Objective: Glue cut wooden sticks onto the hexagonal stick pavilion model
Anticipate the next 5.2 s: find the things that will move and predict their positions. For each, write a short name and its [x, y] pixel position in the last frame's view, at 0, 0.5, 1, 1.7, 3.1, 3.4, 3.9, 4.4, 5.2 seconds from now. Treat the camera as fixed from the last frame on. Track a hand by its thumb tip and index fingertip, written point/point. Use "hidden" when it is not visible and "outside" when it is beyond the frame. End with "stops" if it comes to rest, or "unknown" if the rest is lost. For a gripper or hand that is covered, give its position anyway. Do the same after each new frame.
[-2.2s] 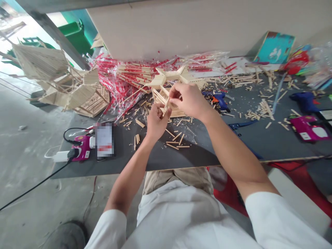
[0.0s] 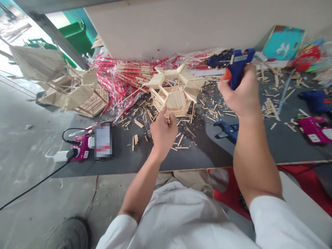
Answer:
blue hot glue gun with orange trigger: [236, 62] [210, 113] [186, 124] [177, 123] hidden [212, 91] [199, 88] [194, 84] [189, 84]
left hand: [172, 113]/[168, 107] [167, 118]/[166, 112] [164, 112]/[161, 105] [169, 110]/[162, 106] [163, 114]/[162, 115] [167, 111]/[163, 113] [168, 111]/[164, 112] stops
right hand: [222, 83]/[231, 71] [193, 123]/[205, 123] [176, 131]/[182, 134] [168, 125]/[174, 132] unknown

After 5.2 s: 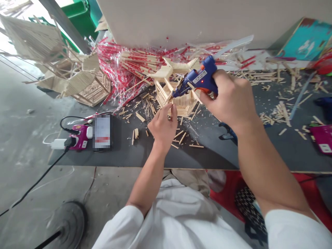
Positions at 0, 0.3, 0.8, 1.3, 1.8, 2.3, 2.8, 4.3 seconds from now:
blue hot glue gun with orange trigger: [200, 77] [199, 77] [200, 76] [201, 73] [218, 60] [241, 64] [247, 83] [248, 93]
right hand: [201, 92]/[205, 79] [201, 91]/[204, 79] [200, 89]/[204, 79] [203, 86]/[206, 75] [211, 81]/[222, 66] [224, 84]/[232, 80] [222, 97]/[238, 92] [226, 103]/[242, 102]

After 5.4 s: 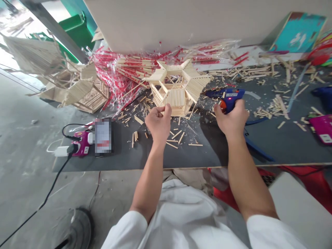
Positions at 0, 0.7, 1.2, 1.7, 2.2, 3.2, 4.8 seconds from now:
blue hot glue gun with orange trigger: [229, 96] hidden hidden hidden hidden [222, 104] [239, 81]
right hand: [216, 107]/[227, 104] [188, 92]/[184, 87] [164, 99]/[164, 93] [164, 99]/[163, 94] [163, 98]/[164, 92] [222, 91]/[224, 86] [212, 101]/[231, 87]

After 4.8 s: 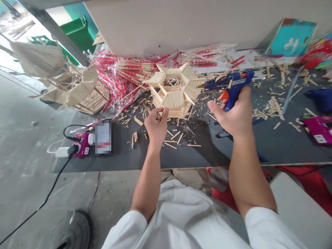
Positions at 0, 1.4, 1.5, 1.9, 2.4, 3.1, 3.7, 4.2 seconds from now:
blue hot glue gun with orange trigger: [233, 84] [228, 98] [227, 102] stops
short cut wooden stick: [163, 102] [163, 108] [162, 109] [160, 109] [160, 110] [162, 110] [159, 111] [159, 116]
left hand: [167, 107]/[165, 112] [164, 112]/[162, 118] [162, 114]/[160, 120] [161, 114]/[159, 120] [159, 114]/[158, 119] [159, 115]/[158, 120] [157, 115]/[156, 121] [155, 121]/[155, 125]
right hand: [209, 103]/[227, 89] [216, 109]/[231, 101] [216, 108]/[229, 98] [178, 104]/[171, 104] [169, 106]/[169, 108] [172, 105]/[171, 108] [173, 104]/[170, 110] unknown

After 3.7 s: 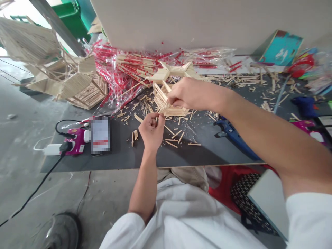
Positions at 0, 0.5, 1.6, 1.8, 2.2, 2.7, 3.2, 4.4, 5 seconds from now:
short cut wooden stick: [164, 109] [163, 114] [164, 116] [164, 116] [163, 116] [170, 124] [172, 118] hidden hidden
left hand: [162, 113]/[160, 119] [160, 118]/[158, 123] [160, 119]/[158, 124] [160, 119]/[157, 124] [160, 120]/[158, 124] [166, 127]/[164, 130] [167, 120]/[164, 119] [173, 106]/[171, 111] [175, 105]/[171, 112]

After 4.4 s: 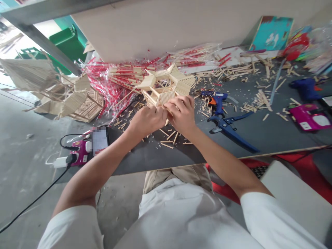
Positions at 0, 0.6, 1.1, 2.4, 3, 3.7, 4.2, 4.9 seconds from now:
left hand: [158, 110]/[160, 115] [160, 109]/[160, 115] [160, 110]/[159, 115] [158, 107]/[157, 113] [160, 108]/[159, 115] [158, 107]/[159, 112] [162, 108]/[159, 111] [159, 104]/[159, 103]

